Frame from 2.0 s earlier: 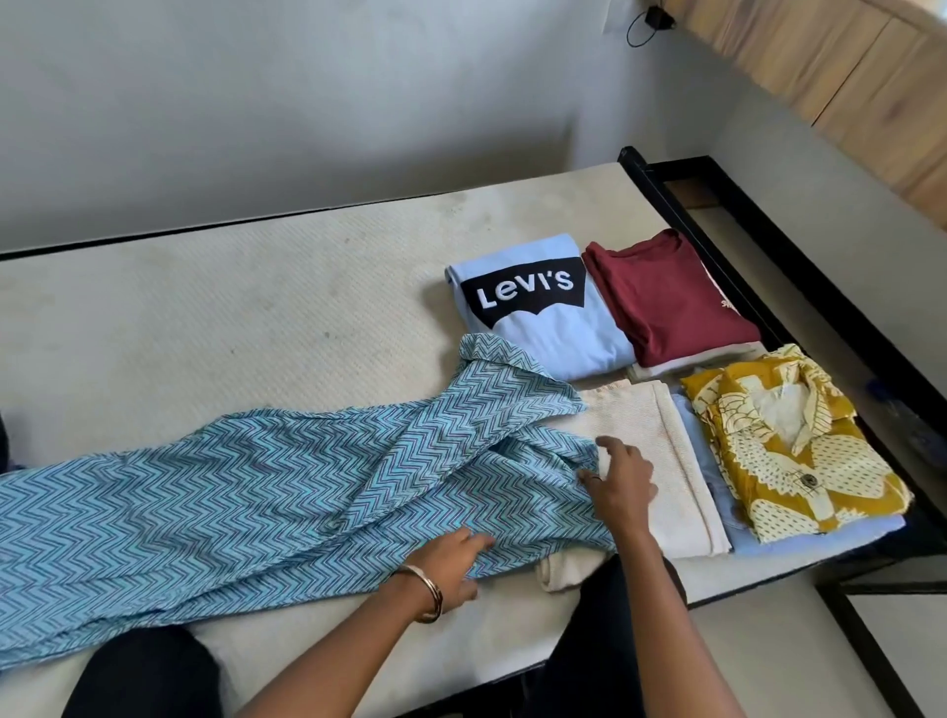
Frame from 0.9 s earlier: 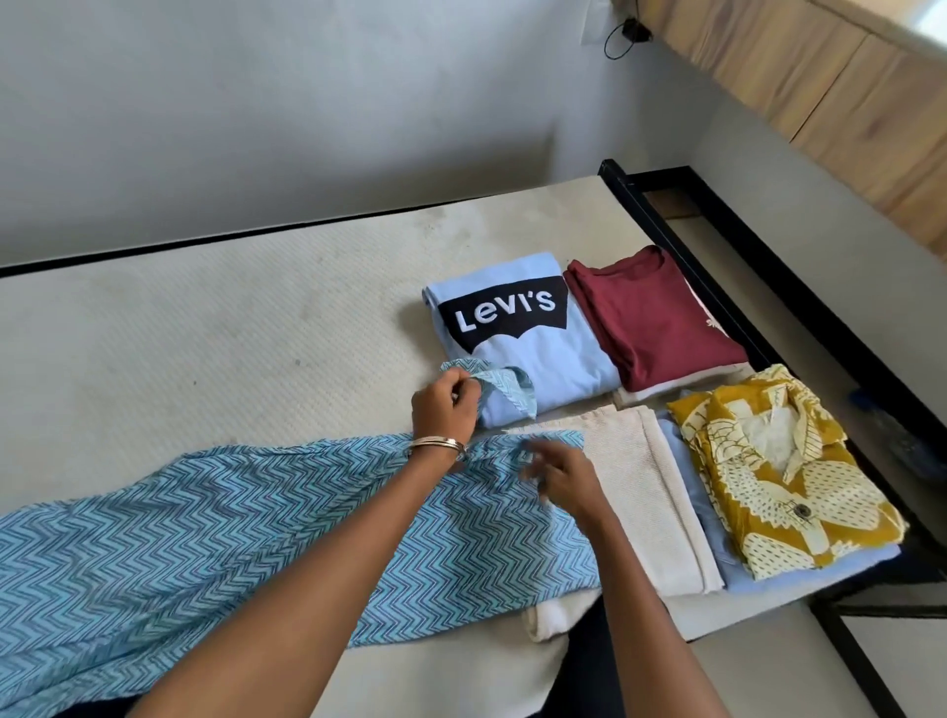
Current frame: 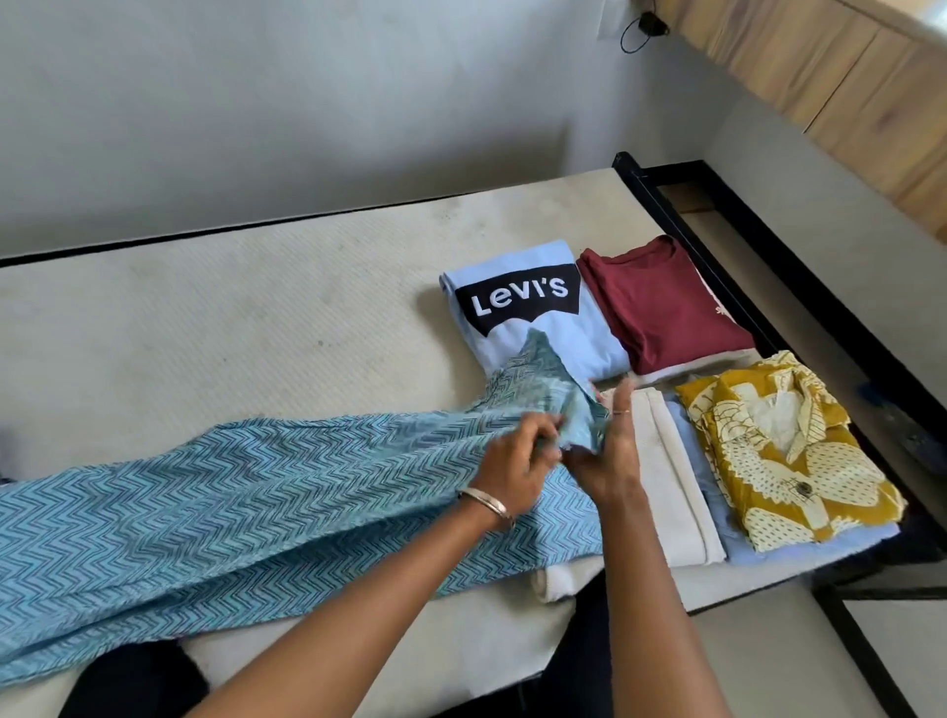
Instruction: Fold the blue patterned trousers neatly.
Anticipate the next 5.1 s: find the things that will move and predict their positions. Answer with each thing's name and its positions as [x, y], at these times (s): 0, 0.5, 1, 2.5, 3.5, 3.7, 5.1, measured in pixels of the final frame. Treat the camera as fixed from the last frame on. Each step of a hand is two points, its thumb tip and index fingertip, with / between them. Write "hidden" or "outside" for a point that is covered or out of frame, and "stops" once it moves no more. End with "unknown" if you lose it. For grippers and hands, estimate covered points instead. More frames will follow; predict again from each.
blue zigzag patterned trousers: [266, 518] [269, 520] [270, 523] [421, 494] [471, 490] [469, 500] [280, 332]
left hand: [556, 457]/[558, 442] [382, 592]/[405, 554] [333, 566]/[339, 552] [427, 614]/[444, 539] [336, 561]/[322, 548] [346, 579]/[348, 551] [69, 157]/[102, 145]
right hand: [579, 392]/[550, 403] [611, 480]/[617, 464] [423, 540]/[419, 509] [551, 450]/[500, 445] [375, 520]/[395, 505] [300, 523]/[341, 521] [390, 152]/[382, 154]

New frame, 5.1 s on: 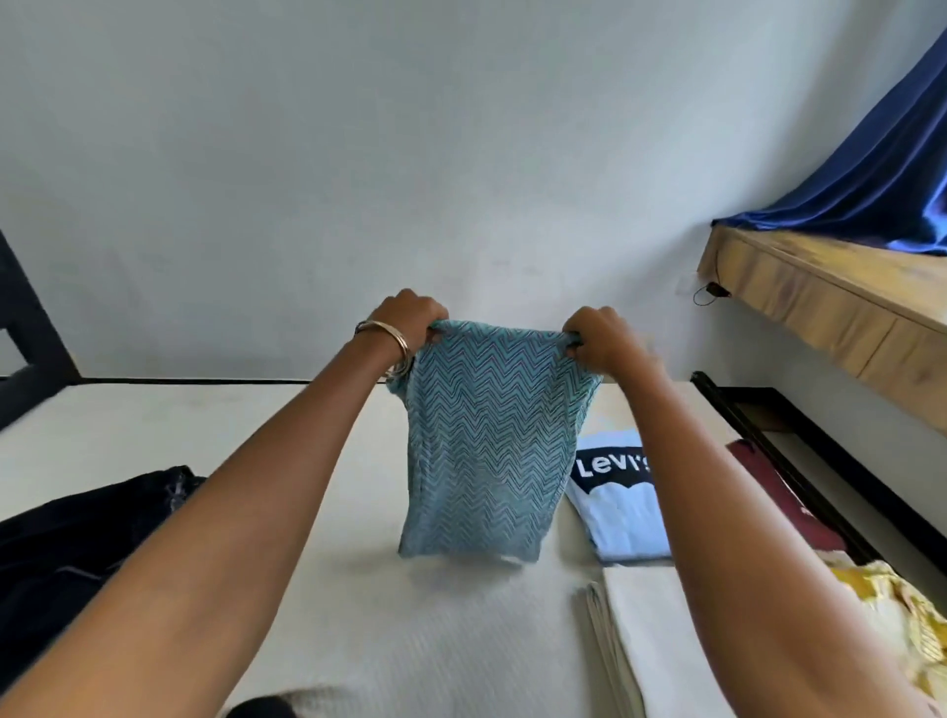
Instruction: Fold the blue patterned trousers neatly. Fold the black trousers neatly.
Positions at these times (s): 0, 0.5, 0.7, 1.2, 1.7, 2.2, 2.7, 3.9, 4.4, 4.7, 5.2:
blue zigzag patterned trousers: [491, 437] [487, 371] [490, 440] [459, 629] [462, 584] [461, 592] [468, 597] [476, 583] [695, 644] [691, 660] [701, 661]
left hand: [428, 333]/[438, 329] [411, 300]/[429, 287] [402, 431]/[417, 429] [373, 714]/[377, 707] [415, 540]/[389, 517] [419, 604]/[384, 592] [443, 543]/[457, 504] [446, 559]/[444, 557] [670, 651]/[636, 617] [658, 688]/[625, 590] outside/[665, 632]
right hand: [577, 350]/[573, 350] [576, 328]/[554, 315] [567, 467]/[554, 470] [543, 701]/[540, 695] [508, 525]/[531, 514] [529, 549]/[544, 531] [513, 507]/[504, 494] [528, 554]/[526, 552] [763, 629]/[767, 611] [786, 669]/[794, 621] [706, 642]/[707, 607]

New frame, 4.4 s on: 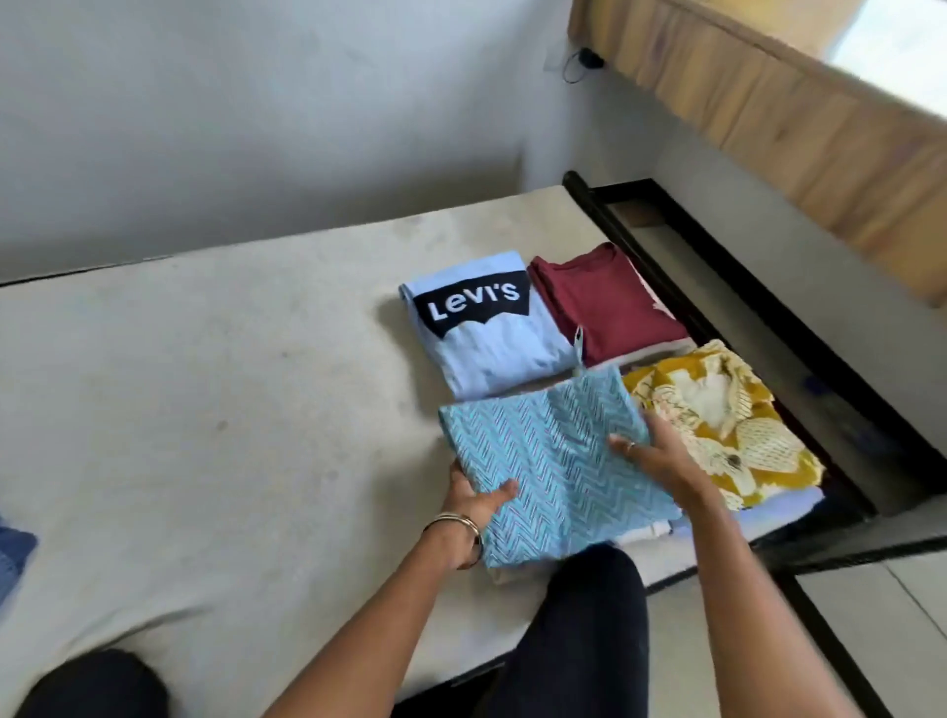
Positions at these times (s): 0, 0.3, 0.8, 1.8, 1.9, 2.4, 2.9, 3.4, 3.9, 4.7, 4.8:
blue zigzag patterned trousers: [555, 465] [556, 476] [564, 473] [499, 429] stops
black drawstring trousers: outside outside outside outside outside outside outside [121, 351] [194, 305] [218, 385] [235, 373]
left hand: [518, 492]/[489, 467] [514, 521]/[478, 442] [547, 537]/[524, 467] outside outside outside outside outside outside outside outside
right hand: [609, 445]/[615, 424] [629, 469]/[640, 425] [561, 465]/[563, 432] [27, 539]/[17, 534] outside [13, 515]/[24, 496] outside outside outside [111, 87]/[58, 27] [114, 20]/outside

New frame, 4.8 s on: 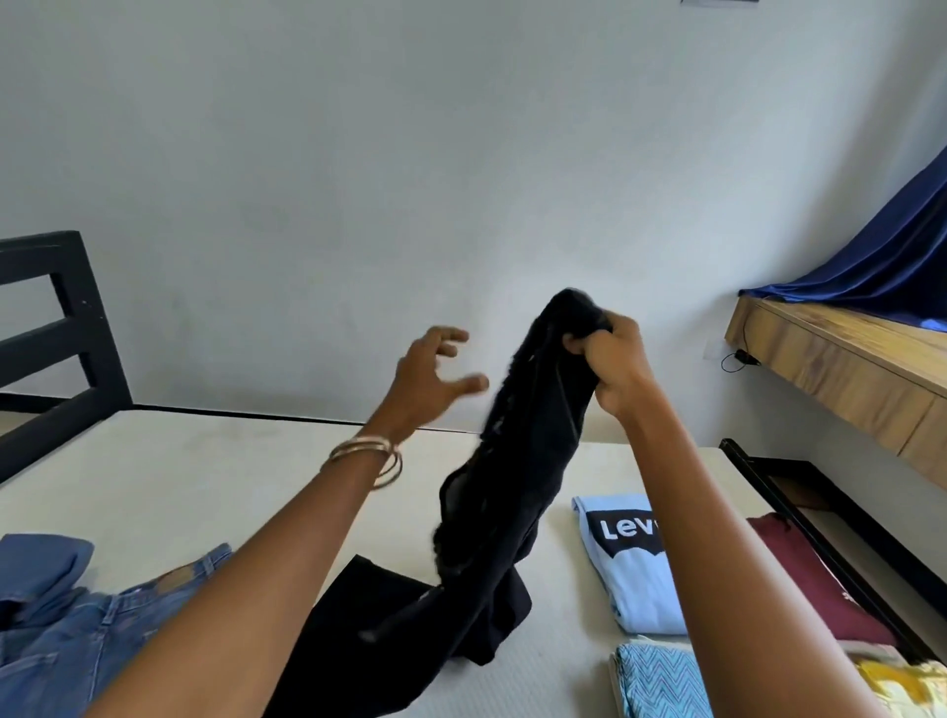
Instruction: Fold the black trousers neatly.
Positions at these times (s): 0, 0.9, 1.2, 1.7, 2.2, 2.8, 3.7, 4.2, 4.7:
black drawstring trousers: [488, 526] [539, 396] [533, 349] [510, 444] [535, 459] [517, 415] [479, 316] [472, 339] [503, 332]
left hand: [485, 381]/[466, 340] [450, 185]/[430, 176] [413, 83]/[423, 118] [490, 196]/[488, 236] [564, 242]/[535, 227] [531, 172]/[515, 123] [495, 71]/[514, 4] [434, 49]/outside [468, 23]/outside
right hand: [568, 350]/[557, 329] [725, 188]/[724, 200] [733, 119]/[700, 163] [534, 243]/[539, 268] [562, 281]/[566, 248] [554, 382]/[562, 358] [467, 328]/[505, 336] [489, 432]/[484, 431] [569, 382]/[573, 385]

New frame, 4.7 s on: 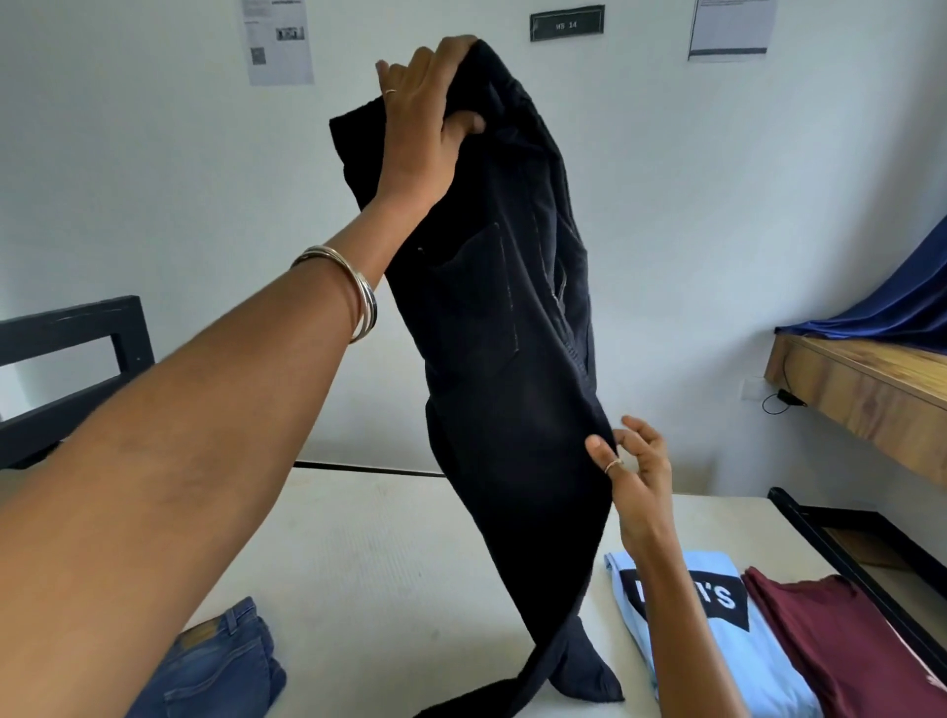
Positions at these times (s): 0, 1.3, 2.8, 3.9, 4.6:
black drawstring trousers: [511, 392] outside outside outside [486, 702]
left hand: [468, 114]/[465, 55] outside [565, 644]/[541, 661] [537, 555]/[528, 540] [555, 562]/[556, 536]
right hand: [584, 439]/[588, 442] outside [608, 694]/[618, 711] outside [655, 632]/[693, 602]

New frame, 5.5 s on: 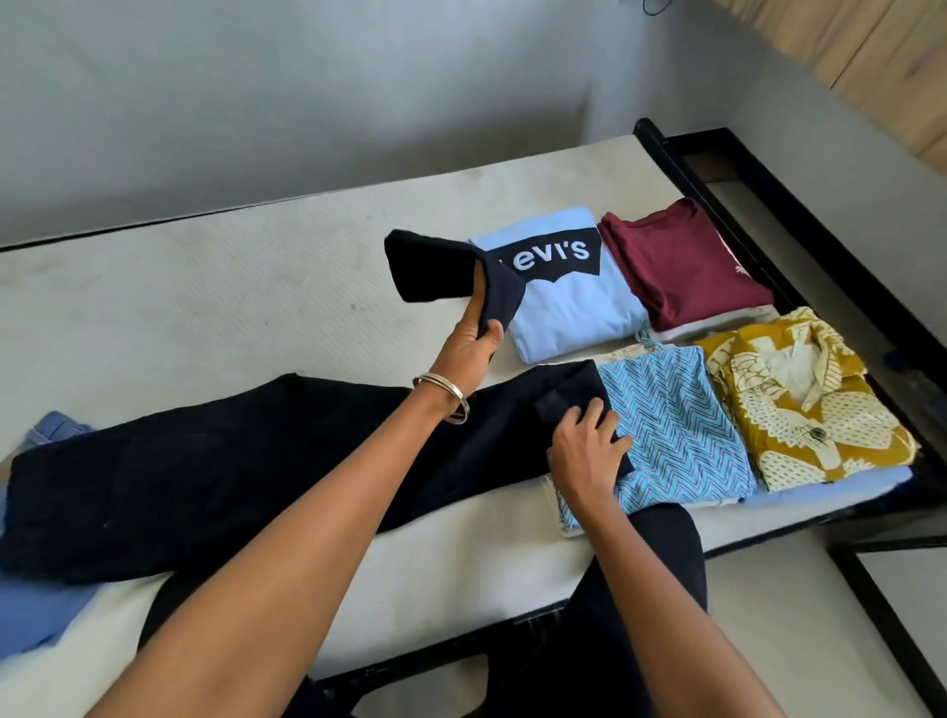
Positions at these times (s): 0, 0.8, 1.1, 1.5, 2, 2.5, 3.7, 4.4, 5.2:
black drawstring trousers: [303, 459] [352, 454] [354, 449] [354, 460] [348, 463] [344, 459] [210, 486] [357, 443] [376, 428]
left hand: [496, 325]/[478, 266] [586, 522]/[615, 487] [506, 495]/[506, 447] [423, 530]/[471, 494] [445, 558]/[477, 489] [449, 550]/[471, 466] [101, 525]/[84, 541] [242, 465]/[198, 474] [251, 425]/[250, 417]
right hand: [562, 463]/[575, 442] [687, 405]/[680, 410] [671, 424]/[695, 422] [700, 450]/[709, 452] [616, 454]/[622, 468] [561, 428]/[593, 430] [330, 466]/[372, 455] [456, 382]/[482, 366] [318, 408]/[356, 393]

